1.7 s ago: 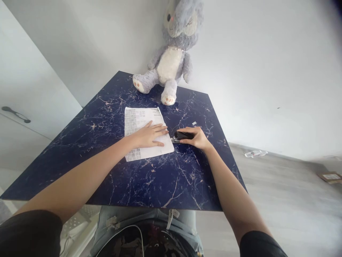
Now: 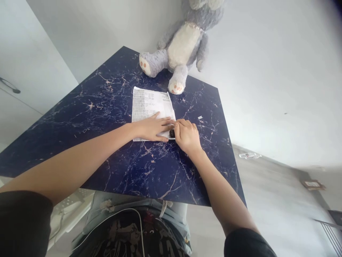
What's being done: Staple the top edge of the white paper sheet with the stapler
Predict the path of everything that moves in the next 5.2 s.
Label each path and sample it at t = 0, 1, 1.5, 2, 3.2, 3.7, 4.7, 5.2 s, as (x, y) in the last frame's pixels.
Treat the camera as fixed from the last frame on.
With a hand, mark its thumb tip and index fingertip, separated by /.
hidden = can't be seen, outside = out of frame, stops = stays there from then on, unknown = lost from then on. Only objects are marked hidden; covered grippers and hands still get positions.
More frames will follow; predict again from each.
black stapler with orange button: (174, 133) (174, 134) (179, 131) (182, 134) (172, 130) (151, 129) stops
white printed paper sheet: (153, 114) (153, 114) (153, 114) (155, 116) (182, 148) (194, 151) (127, 127) (155, 142)
left hand: (169, 142)/(179, 129) (169, 143)/(179, 129) (168, 142)/(177, 131) (168, 139)/(177, 130) (180, 148)/(178, 149) (169, 112)/(155, 121) (48, 53)/(62, 73) (93, 64)/(93, 84)
right hand: (177, 125)/(173, 127) (175, 125)/(173, 127) (181, 124)/(177, 130) (179, 140)/(180, 134) (178, 136)/(183, 135) (197, 119)/(194, 117) (130, 99)/(127, 92) (153, 122)/(147, 112)

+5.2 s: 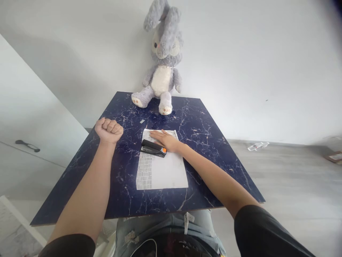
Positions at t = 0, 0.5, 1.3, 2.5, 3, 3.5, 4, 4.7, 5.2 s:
black stapler with orange button: (153, 148) (153, 148) (153, 148) (172, 135) stops
white printed paper sheet: (161, 159) (168, 159) (171, 152) stops
small silver staple strip: (142, 121) (142, 121) (142, 121) hidden (151, 127) (151, 125) (159, 127) (163, 130) (162, 129)
left hand: (103, 115)/(105, 128) (151, 128)/(138, 136) (154, 122)/(154, 129) (150, 127)/(155, 126) (148, 130)/(153, 127) (151, 126)/(154, 125) (161, 129)/(159, 127) (165, 135)/(162, 129) (164, 133)/(160, 128)
right hand: (155, 143)/(149, 137) (177, 142)/(170, 142) (173, 149)/(171, 139) (181, 138)/(179, 132) (181, 138)/(179, 132) (185, 132)/(179, 132) stops

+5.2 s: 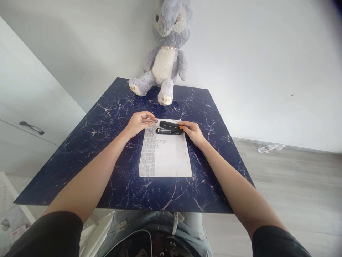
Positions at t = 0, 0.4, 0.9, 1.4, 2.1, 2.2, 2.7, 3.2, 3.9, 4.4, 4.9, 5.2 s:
black stapler with orange button: (170, 128) (170, 128) (170, 128) (171, 128) (168, 136) (169, 136) (169, 136) (169, 136) (169, 136) (169, 136) (168, 133) (168, 131)
small silver staple strip: (154, 120) (155, 120) (150, 118) (137, 112) (137, 115) stops
left hand: (157, 124)/(154, 119) (157, 126)/(155, 119) (155, 122)/(152, 116) (139, 115)/(139, 111) (135, 118)/(136, 113) (135, 117)/(135, 111) (151, 128)/(150, 128) (153, 125)/(158, 124) (154, 118)/(162, 123) (153, 118)/(161, 123) (153, 117)/(160, 121) (156, 122)/(159, 122)
right hand: (183, 128)/(176, 125) (183, 128)/(176, 125) (183, 128)/(176, 125) (176, 133)/(175, 126) (177, 135)/(175, 133) (180, 132)/(175, 131) (184, 137)/(173, 132) (184, 138)/(173, 132) (185, 138)/(172, 132) (183, 137)/(172, 132) (173, 137)/(170, 133) (176, 136)/(167, 132)

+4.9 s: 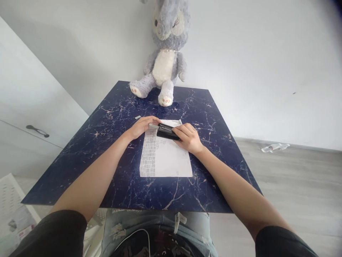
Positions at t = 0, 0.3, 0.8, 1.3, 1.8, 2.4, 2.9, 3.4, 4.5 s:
black stapler with orange button: (168, 133) (169, 131) (169, 131) (171, 130) (177, 129) (168, 135) (167, 137) (171, 134) (169, 133)
small silver staple strip: (137, 117) (137, 117) (137, 117) (137, 117) (151, 116) hidden hidden hidden (198, 119)
left hand: (153, 118)/(160, 122) (156, 123)/(160, 122) (157, 125)/(159, 122) (157, 125)/(158, 120) (153, 117)/(149, 116) (156, 127)/(154, 126) (148, 117)/(152, 117) (136, 117)/(135, 115) (158, 128)/(157, 129)
right hand: (174, 136)/(170, 133) (176, 135)/(167, 132) (174, 138)/(165, 135) (176, 135)/(169, 131) (174, 132)/(179, 131) (166, 143)/(162, 129) (168, 140)/(161, 128) (194, 125)/(195, 117) (170, 139)/(167, 127)

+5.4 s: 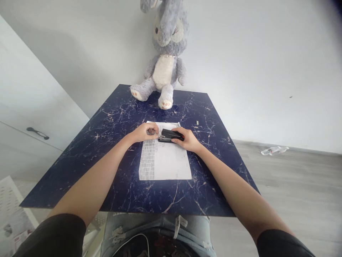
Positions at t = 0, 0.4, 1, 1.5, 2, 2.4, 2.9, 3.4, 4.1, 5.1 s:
left hand: (159, 137)/(157, 136) (160, 138)/(157, 136) (159, 138)/(157, 136) (159, 138)/(157, 136) (159, 138)/(157, 136) (159, 139)/(157, 137) (159, 138)/(159, 138) (158, 134)/(160, 135) (159, 144)/(161, 135) (158, 145)/(161, 137)
right hand: (172, 139)/(171, 133) (172, 140)/(171, 133) (172, 140)/(171, 133) (172, 140)/(171, 133) (172, 140)/(171, 133) (172, 140)/(171, 134) (173, 139)/(172, 133) (177, 135)/(177, 129) (174, 141)/(173, 134) (166, 143)/(166, 137)

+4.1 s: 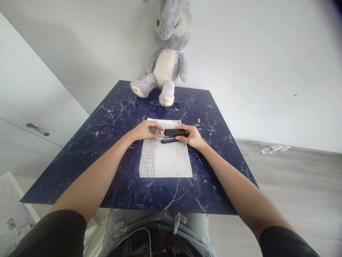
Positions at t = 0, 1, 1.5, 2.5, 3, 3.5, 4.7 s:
black stapler with orange button: (175, 135) (168, 137) (167, 135) (192, 122) (188, 126) (187, 128) (185, 128)
left hand: (160, 141)/(162, 132) (159, 143)/(162, 134) (159, 138)/(161, 132) (167, 136)/(168, 126) (161, 137)/(176, 131) (160, 139)/(178, 136) (172, 146)/(182, 138)
right hand: (175, 138)/(173, 131) (167, 141)/(167, 134) (166, 139)/(167, 133) (191, 125)/(193, 120) (188, 127)/(188, 123) (187, 129)/(187, 125) (179, 127)/(181, 125)

